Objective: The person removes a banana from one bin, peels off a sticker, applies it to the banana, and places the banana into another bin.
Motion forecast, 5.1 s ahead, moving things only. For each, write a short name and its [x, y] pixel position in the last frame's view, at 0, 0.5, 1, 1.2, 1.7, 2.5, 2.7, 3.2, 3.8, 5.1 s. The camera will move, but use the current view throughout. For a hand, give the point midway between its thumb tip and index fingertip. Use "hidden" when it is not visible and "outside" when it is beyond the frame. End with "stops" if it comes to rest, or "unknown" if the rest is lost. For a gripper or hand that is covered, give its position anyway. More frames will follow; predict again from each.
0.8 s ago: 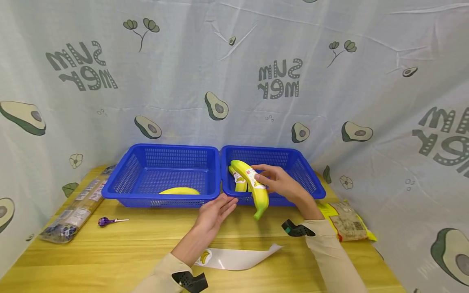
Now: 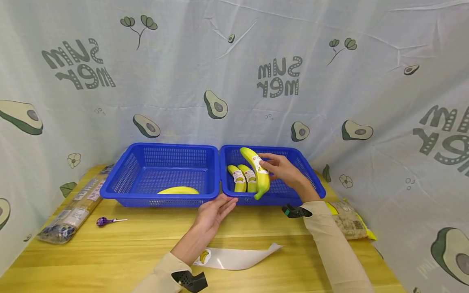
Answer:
yellow banana with label: [260, 167] [261, 164] [262, 167] [262, 169] [261, 172] [260, 175] [260, 175] [261, 177] [257, 177] [257, 177]
left hand: [235, 197] [236, 199] [235, 198] [235, 198] [236, 198] [235, 198] [235, 198] [235, 198] [231, 198] [199, 201]
right hand: [267, 159] [269, 156] [269, 161] [269, 162] [269, 167] [270, 173] [270, 174] [269, 172] [268, 164] [215, 163]

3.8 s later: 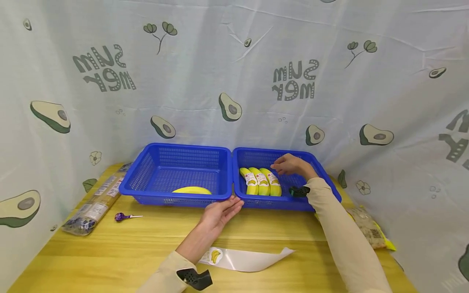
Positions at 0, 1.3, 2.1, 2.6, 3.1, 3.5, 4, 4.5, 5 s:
yellow banana: [193, 190] [193, 190] [193, 190] [193, 190] [193, 190] [193, 188] [191, 185] [186, 177] [189, 176]
left hand: [243, 200] [211, 202] [190, 199] [162, 197] [135, 189] [131, 188] stops
right hand: [281, 167] [228, 164] [198, 180] [194, 185] [198, 184] [197, 183] [198, 187] [195, 179] [201, 165]

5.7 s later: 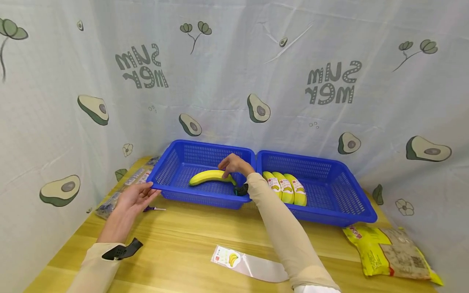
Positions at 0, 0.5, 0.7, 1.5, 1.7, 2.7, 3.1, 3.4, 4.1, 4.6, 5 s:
yellow banana: [213, 175] [212, 175] [212, 175] [213, 164] [217, 162] [227, 171] [237, 179] [244, 188] [249, 202] [253, 208] [254, 212]
left hand: [159, 184] [159, 184] [159, 184] [159, 182] [158, 183] [159, 182] [160, 182] [161, 184] [198, 201] [228, 210] [235, 219]
right hand: [228, 173] [228, 175] [228, 176] [230, 163] [234, 161] [248, 172] [259, 182] [266, 191] [272, 205] [275, 211] [276, 217]

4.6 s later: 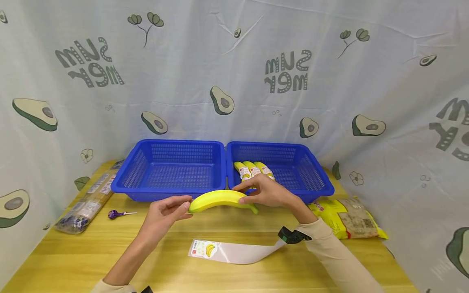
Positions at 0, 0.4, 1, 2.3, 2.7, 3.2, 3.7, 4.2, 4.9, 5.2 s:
yellow banana: [222, 198] [223, 200] [224, 208] [224, 219] [224, 218] stops
white sticker backing strip: [237, 253] [237, 253] [237, 253] [237, 253] [237, 253] [237, 253] [237, 253] [230, 252] [233, 262] [233, 259]
left hand: [198, 203] [206, 210] [206, 219] [211, 230] [210, 231] [209, 230] [205, 231] [205, 232] [208, 234] [210, 232]
right hand: [244, 198] [245, 203] [245, 212] [245, 222] [245, 220] [242, 228] [233, 249] [226, 251] [230, 253] [233, 255]

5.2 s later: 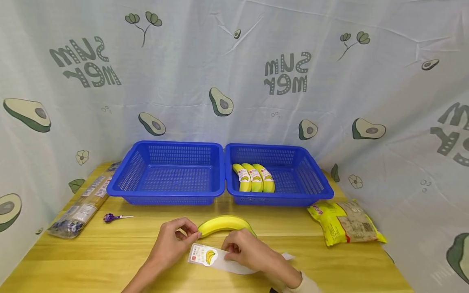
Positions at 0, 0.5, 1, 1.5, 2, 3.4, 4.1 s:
white sticker backing strip: [232, 264] [240, 248] [247, 239] [252, 245] [255, 278] [246, 282] [231, 289]
banana picture sticker: [204, 256] [213, 237] [222, 227] [225, 232] [234, 252] [236, 251] [241, 240]
left hand: [208, 237] [208, 233] [214, 238] [218, 241] [226, 252] [227, 262] [211, 272]
right hand: [231, 260] [243, 244] [251, 235] [252, 240] [237, 245] [245, 240] [240, 231]

